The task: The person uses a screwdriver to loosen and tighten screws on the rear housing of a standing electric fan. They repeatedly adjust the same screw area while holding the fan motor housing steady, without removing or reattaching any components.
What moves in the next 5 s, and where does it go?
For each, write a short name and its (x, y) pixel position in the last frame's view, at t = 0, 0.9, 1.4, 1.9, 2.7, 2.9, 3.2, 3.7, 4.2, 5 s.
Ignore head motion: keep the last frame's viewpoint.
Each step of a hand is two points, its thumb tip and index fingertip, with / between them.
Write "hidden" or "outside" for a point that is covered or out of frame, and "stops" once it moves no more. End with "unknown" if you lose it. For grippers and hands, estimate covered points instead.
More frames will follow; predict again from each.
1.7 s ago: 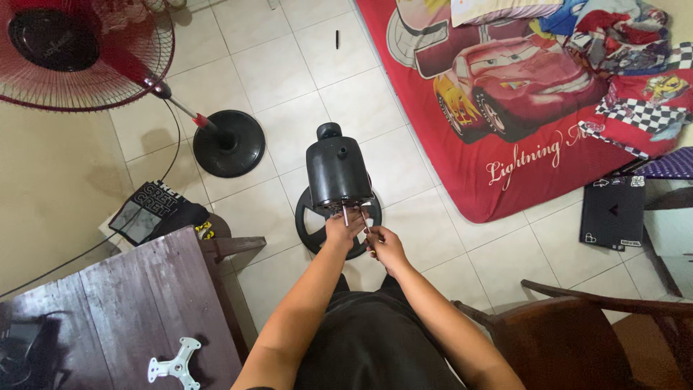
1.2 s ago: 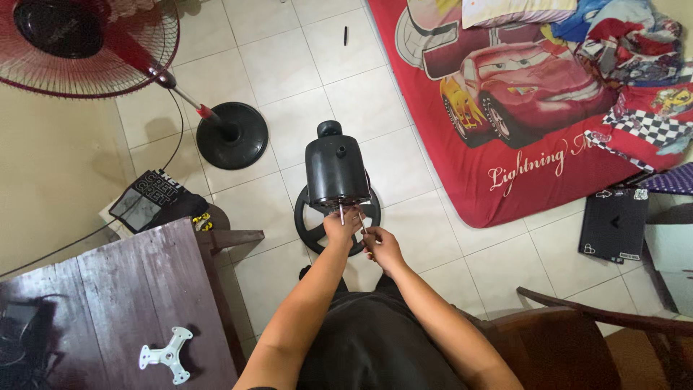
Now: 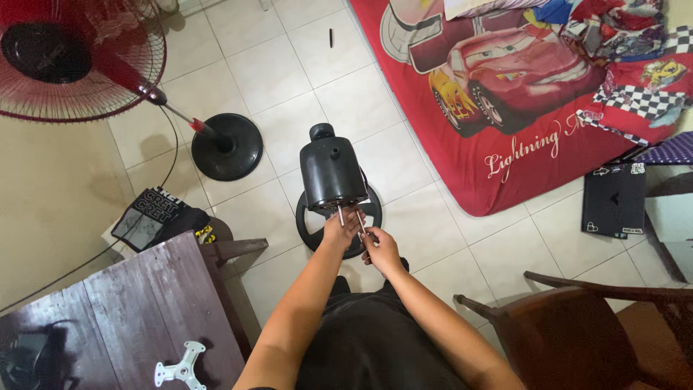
left hand: (348, 209)/(353, 208) (353, 209)/(353, 207) (351, 210)/(354, 209) (343, 211)/(347, 209) (351, 211)/(347, 210) (350, 211)/(345, 208) (349, 213)/(345, 210) (346, 213)/(343, 212) (346, 213)/(342, 211) (346, 213)/(338, 219)

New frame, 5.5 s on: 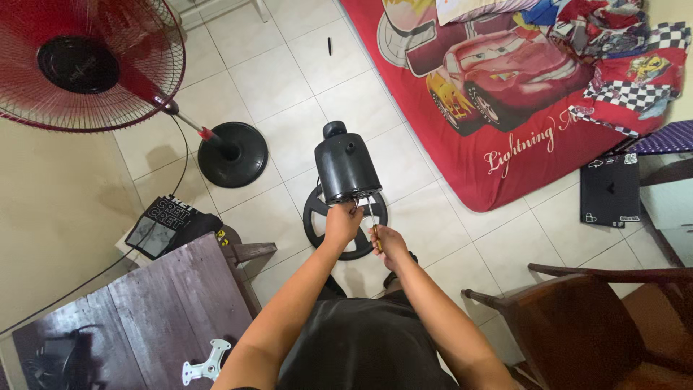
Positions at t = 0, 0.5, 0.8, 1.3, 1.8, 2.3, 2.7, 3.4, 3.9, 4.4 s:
left hand: (362, 209)/(355, 215) (363, 208)/(358, 216) (361, 208)/(356, 216) (361, 208)/(356, 215) (360, 207)/(359, 212) (364, 208)/(366, 209) stops

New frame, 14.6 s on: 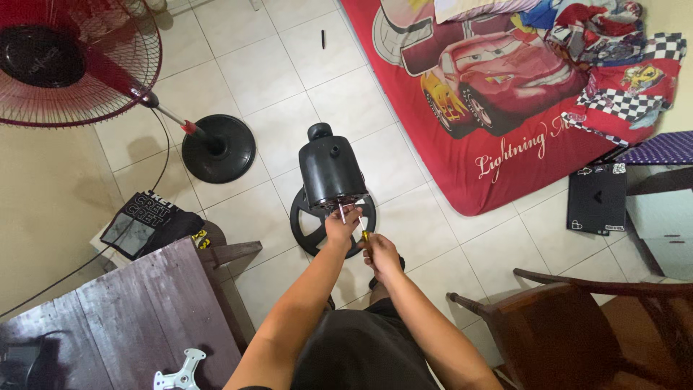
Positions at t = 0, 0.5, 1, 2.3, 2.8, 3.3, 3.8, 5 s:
yellow-handled screwdriver: (364, 232) (366, 232) (365, 232) (363, 234) (364, 231) (365, 232) (380, 233) (369, 248)
left hand: (359, 211)/(353, 210) (357, 208)/(356, 208) (353, 206)/(354, 208) (352, 208)/(353, 209) (350, 208)/(353, 208) (354, 204)/(355, 207) (354, 206)/(354, 209) (349, 242)/(357, 245)
right hand: (371, 234)/(364, 238) (372, 234)/(361, 238) (370, 235)/(360, 242) (370, 232)/(360, 239) (370, 233)/(365, 236) (365, 234)/(365, 238) (379, 239)/(385, 240) (359, 257)/(357, 252)

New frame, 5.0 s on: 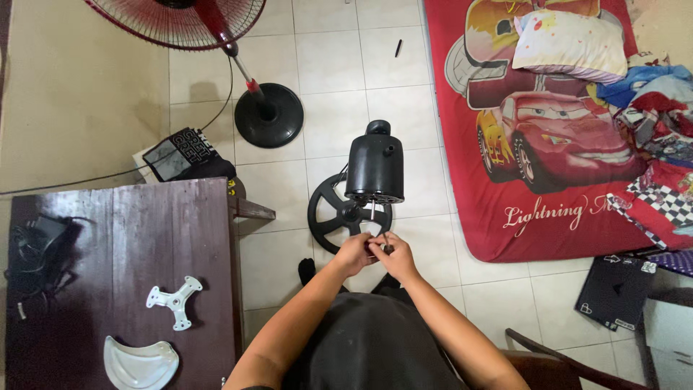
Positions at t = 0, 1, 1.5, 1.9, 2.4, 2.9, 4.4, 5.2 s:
yellow-handled screwdriver: (386, 243) (409, 183) (404, 185) (412, 186) (424, 191) hidden (435, 173) hidden
black standing fan without blades: (376, 168) (372, 169) (371, 168) (374, 167) (387, 163) (387, 161) (397, 155) (396, 177)
left hand: (367, 235)/(374, 240) (361, 176)/(356, 181) (353, 172)/(348, 181) (354, 195)/(350, 184) (377, 202)/(373, 190) (380, 200)/(381, 188) (391, 191)/(385, 174) (397, 236)/(394, 208)
right hand: (373, 247)/(373, 242) (389, 193)/(397, 175) (383, 196)/(394, 181) (400, 206)/(408, 174) (412, 214)/(415, 166) (411, 214)/(408, 160) (410, 205)/(435, 145) (466, 286)/(482, 152)

